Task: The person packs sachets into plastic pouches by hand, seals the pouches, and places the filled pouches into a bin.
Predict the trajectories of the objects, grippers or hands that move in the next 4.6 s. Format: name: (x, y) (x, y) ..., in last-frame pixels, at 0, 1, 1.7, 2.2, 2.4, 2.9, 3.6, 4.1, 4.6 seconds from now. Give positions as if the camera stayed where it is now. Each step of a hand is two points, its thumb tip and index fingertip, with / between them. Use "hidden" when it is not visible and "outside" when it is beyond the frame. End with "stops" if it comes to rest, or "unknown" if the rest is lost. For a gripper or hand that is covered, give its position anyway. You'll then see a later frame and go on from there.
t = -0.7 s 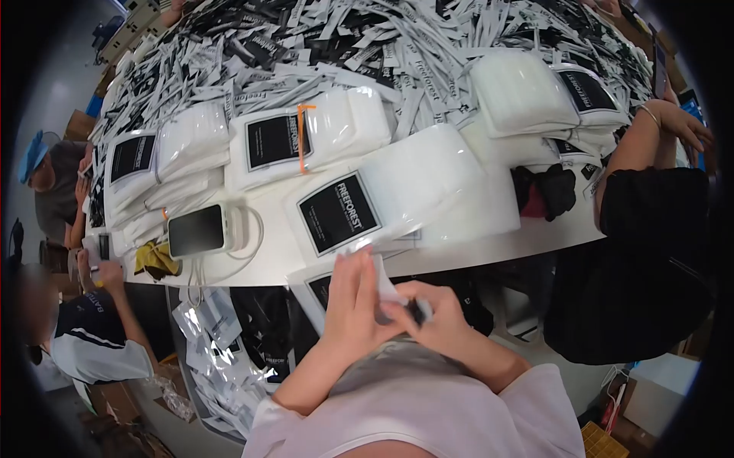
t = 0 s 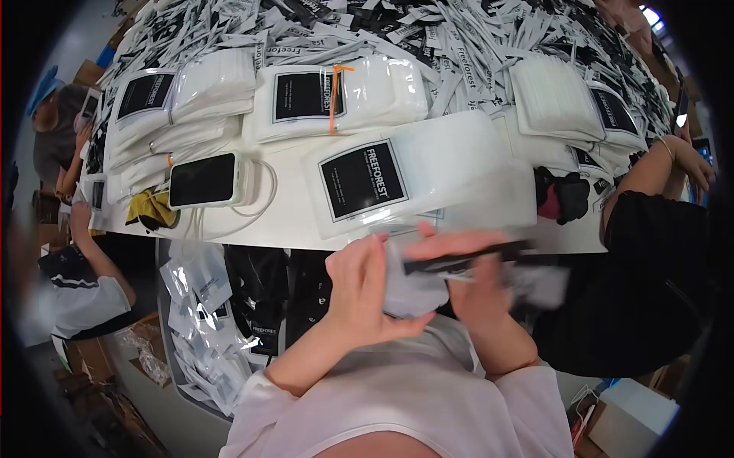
clear plastic pouch with black label: (409, 286) (385, 286) (216, 336) (217, 337) hidden hidden hidden hidden hidden
clear plastic pouch with black label: (407, 169) (407, 169) (407, 169) (407, 169) (407, 169) (407, 169) (415, 209) (409, 295) (398, 280)
bunch of black and white sachets: hidden hidden hidden (426, 34) outside (495, 263) (555, 237) (453, 292) (519, 267)
left hand: (420, 305)/(378, 229) (402, 296)/(366, 213) (176, 341)/(185, 327) (215, 321)/(202, 302) (254, 282)/(246, 257) (458, 302)/(459, 269) (422, 255)/(431, 238) (418, 305)/(422, 241) (411, 303)/(390, 229)
right hand: (507, 250)/(446, 249) (412, 295)/(400, 282) (408, 142)/(391, 123) (435, 41)/(424, 30) (442, 0)/outside (507, 275)/(483, 266) (536, 235)/(532, 237) (414, 296)/(417, 276) (466, 274)/(461, 269)

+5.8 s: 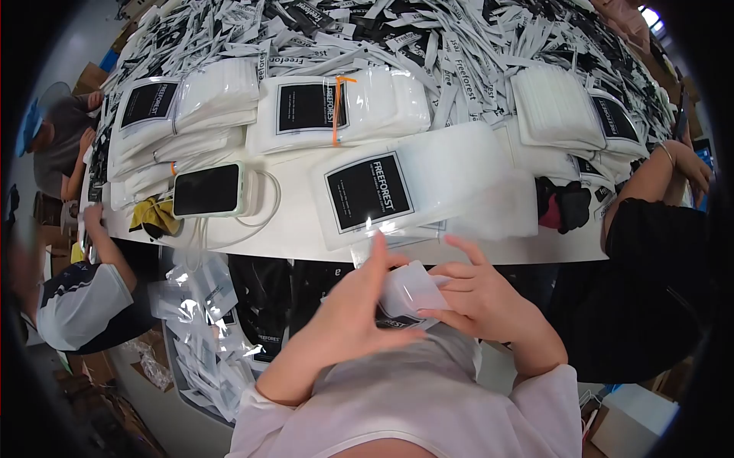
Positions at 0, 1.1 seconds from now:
clear plastic pouch with black label: (407, 295) (211, 341)
left hand: (420, 326)/(389, 235) (212, 356)/(202, 347)
right hand: (424, 311)/(427, 297) (394, 30)/(401, 30)

